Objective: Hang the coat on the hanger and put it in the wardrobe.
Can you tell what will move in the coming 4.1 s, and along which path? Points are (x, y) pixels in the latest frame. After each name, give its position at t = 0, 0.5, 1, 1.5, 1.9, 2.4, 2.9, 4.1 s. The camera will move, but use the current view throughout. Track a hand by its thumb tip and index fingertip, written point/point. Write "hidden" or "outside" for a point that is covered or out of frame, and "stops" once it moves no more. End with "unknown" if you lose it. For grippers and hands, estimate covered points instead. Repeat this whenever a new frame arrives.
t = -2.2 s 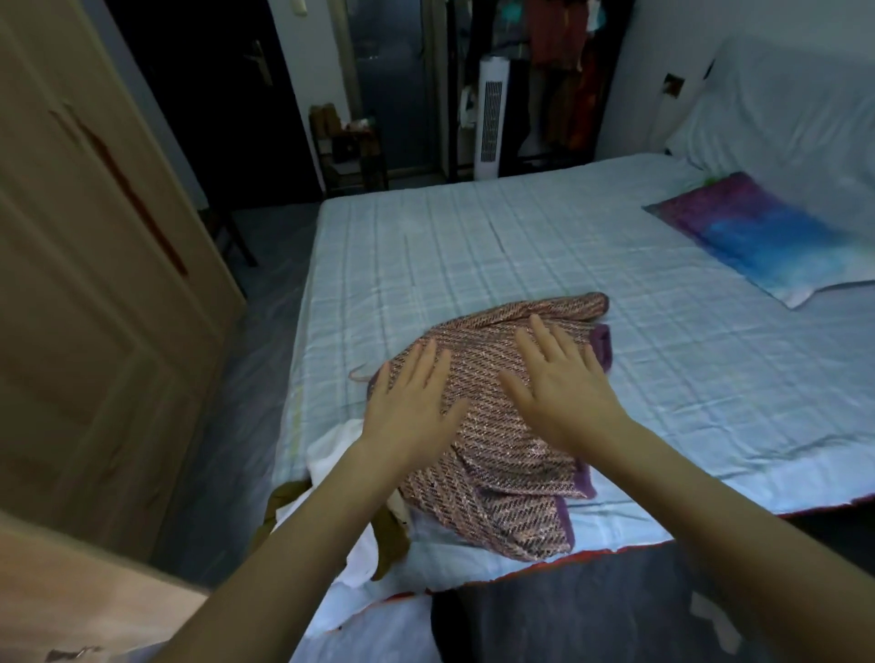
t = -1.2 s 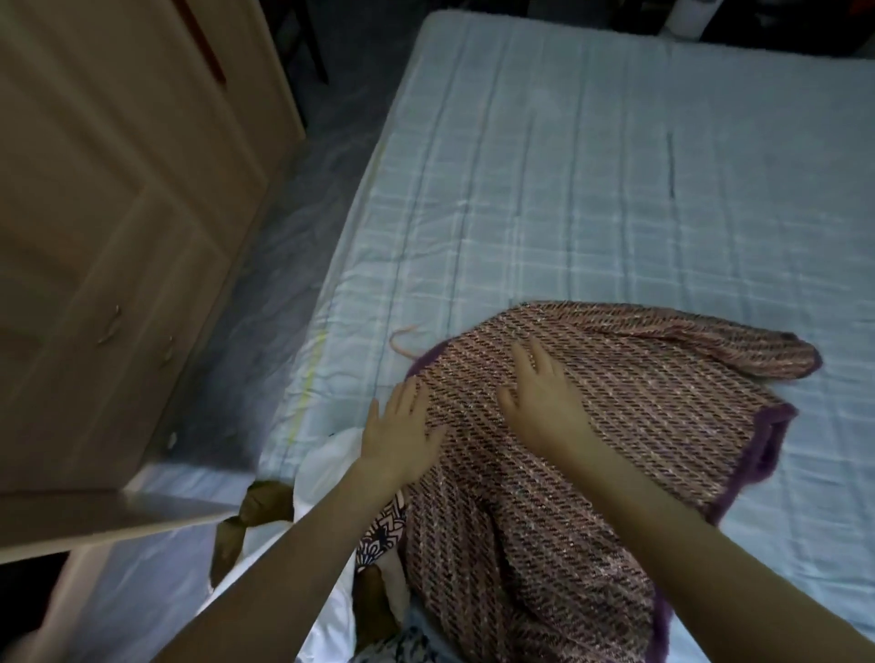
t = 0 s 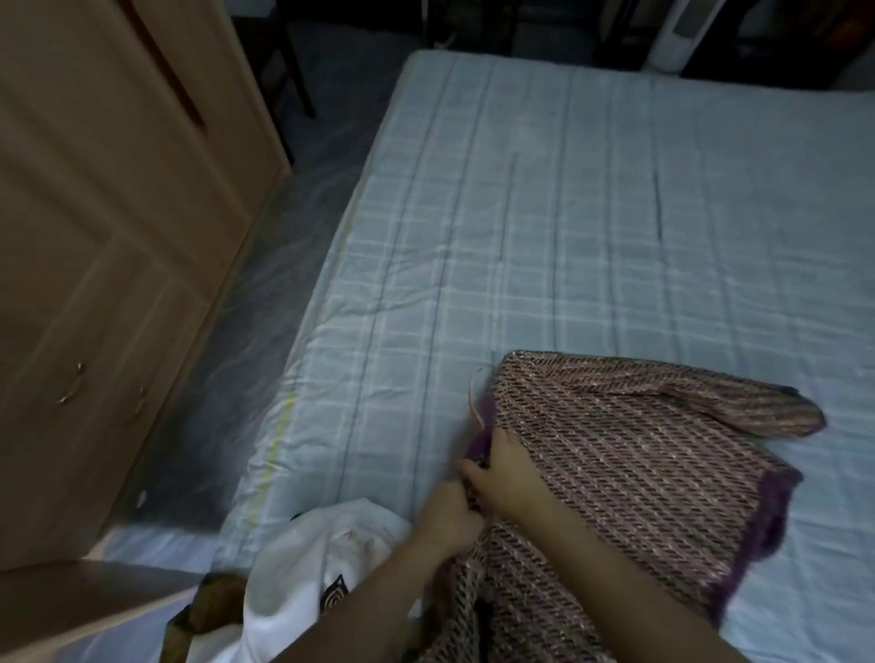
purple-trimmed tweed coat on pink hanger: (615, 499) (673, 601) outside outside hidden hidden hidden hidden
left hand: (490, 511)/(488, 491) (558, 538)/(575, 549) (844, 449)/(854, 425) unknown
right hand: (463, 464)/(483, 448) (624, 571)/(629, 518) outside unknown

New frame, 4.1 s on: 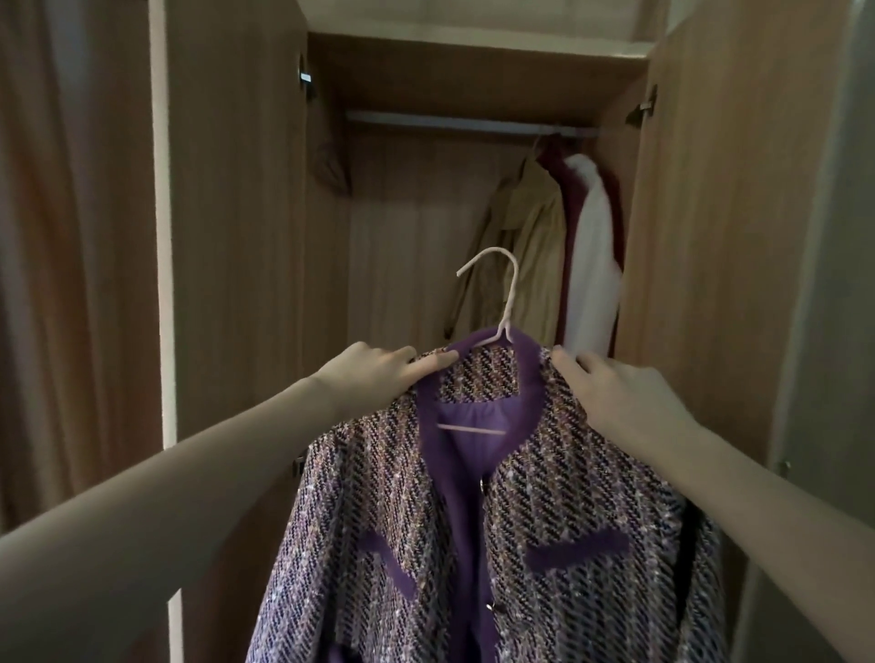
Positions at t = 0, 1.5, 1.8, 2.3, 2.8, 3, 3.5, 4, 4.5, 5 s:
purple-trimmed tweed coat on pink hanger: (489, 526) (465, 283) (483, 261) (503, 249) (513, 249) (513, 251) (505, 264) (500, 279) (494, 332) (494, 332)
left hand: (400, 368)/(460, 337) (444, 211)/(459, 194) (455, 187)/(467, 169) (481, 213)/(465, 210) (491, 226)/(474, 202) (488, 239)/(487, 228) (472, 259)/(478, 244) (464, 317)/(466, 299) (441, 394)/(435, 375) (434, 444)/(425, 416)
right hand: (593, 392)/(563, 354) (503, 209)/(505, 206) (509, 179)/(509, 175) (516, 154)/(521, 153) (518, 159)/(523, 151) (520, 162)/(526, 154) (521, 181)/(532, 165) (480, 314)/(489, 295) (458, 406)/(463, 387) (446, 436)/(461, 417)

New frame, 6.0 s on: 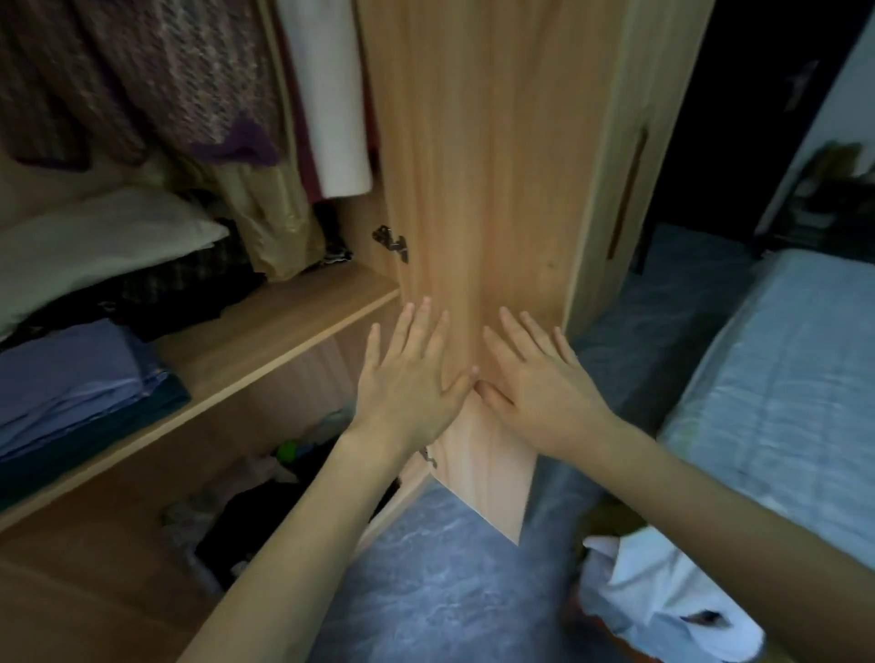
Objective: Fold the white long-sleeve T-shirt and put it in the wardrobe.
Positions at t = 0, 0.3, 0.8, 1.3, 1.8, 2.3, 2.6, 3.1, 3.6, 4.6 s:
white long-sleeve T-shirt with mandala print: (663, 591) (663, 591) (663, 591) (663, 591) (663, 591) (663, 591) (663, 591) (663, 591) (684, 578) outside
left hand: (475, 359)/(443, 302) (676, 408)/(640, 337) outside outside outside outside outside (799, 560)/(751, 515) (769, 524)/(768, 508) outside
right hand: (478, 375)/(485, 324) (675, 414)/(681, 356) outside outside outside outside outside (837, 541)/(817, 502) (816, 561)/(784, 519) outside

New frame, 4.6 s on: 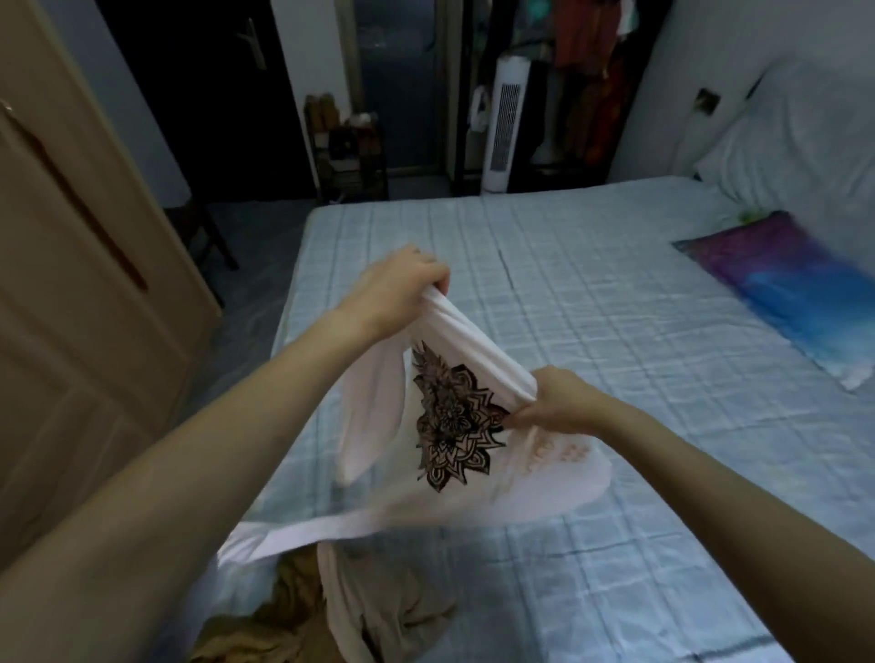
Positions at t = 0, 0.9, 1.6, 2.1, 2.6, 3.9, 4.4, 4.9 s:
white long-sleeve T-shirt with mandala print: (451, 431) (441, 471) (581, 487) (593, 514) (587, 486) (529, 374) (511, 389) (512, 382)
left hand: (417, 298)/(441, 299) (410, 377)/(434, 381) (498, 474)/(491, 441) (577, 424)/(601, 408) (512, 457)/(517, 448) (462, 307)/(448, 304) (508, 389)/(503, 372) (506, 391)/(499, 374)
right hand: (506, 426)/(516, 398) (657, 417)/(641, 410) (594, 416)/(583, 415) (608, 458)/(576, 407) (692, 399)/(665, 394) (589, 328)/(583, 327) (532, 346)/(532, 330) (603, 295)/(605, 298)

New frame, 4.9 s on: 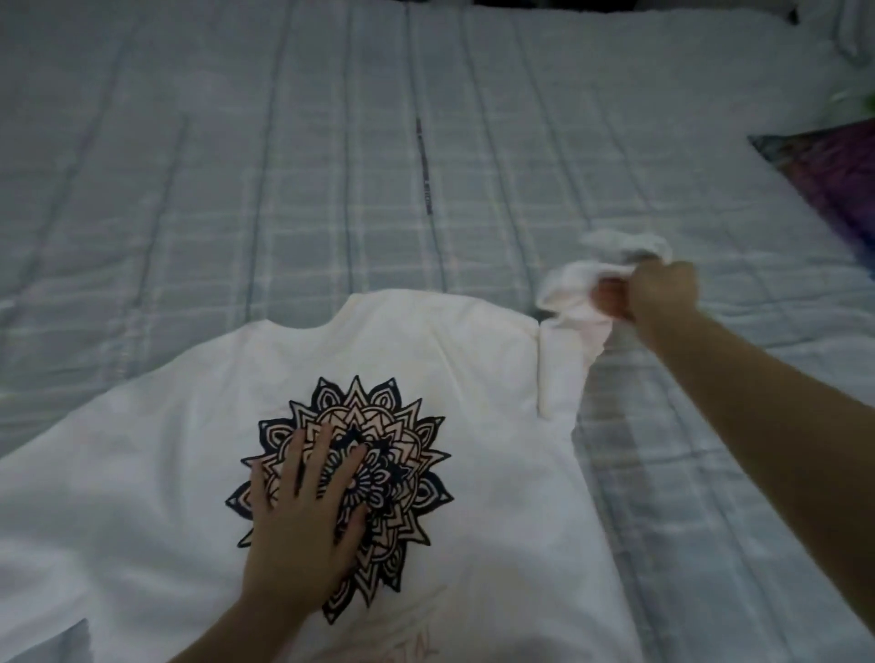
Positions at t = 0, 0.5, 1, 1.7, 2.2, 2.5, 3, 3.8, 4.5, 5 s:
white long-sleeve T-shirt with mandala print: (362, 513) (374, 564) (365, 649) outside outside outside outside outside outside outside
left hand: (359, 509)/(354, 450) (361, 505)/(357, 448) outside outside outside outside outside outside (603, 615)/(582, 554) (585, 546)/(561, 483)
right hand: (633, 263)/(633, 268) (514, 581)/(510, 502) outside outside outside outside outside outside (662, 584)/(662, 503) (696, 384)/(715, 326)

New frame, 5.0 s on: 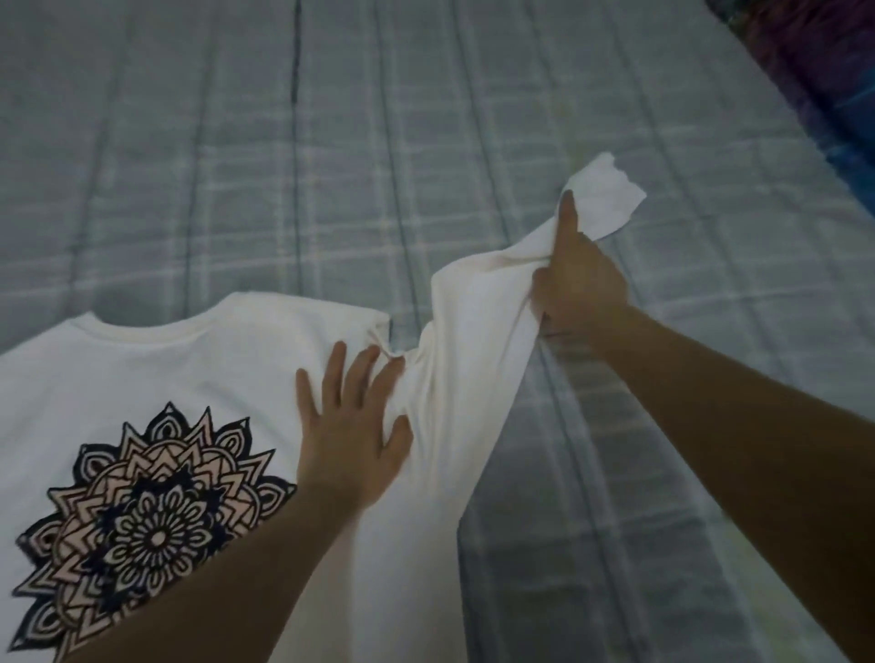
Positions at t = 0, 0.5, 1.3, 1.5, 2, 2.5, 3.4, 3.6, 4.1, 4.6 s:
white long-sleeve T-shirt with mandala print: (219, 554) (240, 540) (319, 498) (327, 495) (313, 498) (308, 506) outside (126, 656) (133, 590) (52, 570)
left hand: (401, 422)/(392, 366) (399, 418)/(388, 354) (461, 384)/(425, 328) (480, 391)/(451, 321) (556, 466)/(563, 443) (560, 474)/(578, 433) (137, 462)/(162, 436) outside outside outside
right hand: (547, 262)/(568, 195) (720, 287)/(723, 250) (865, 349)/outside (849, 316)/outside (829, 349)/(847, 345) (843, 366)/(856, 371) (313, 549)/(273, 479) (341, 511)/(371, 429) (222, 530)/(233, 444) outside

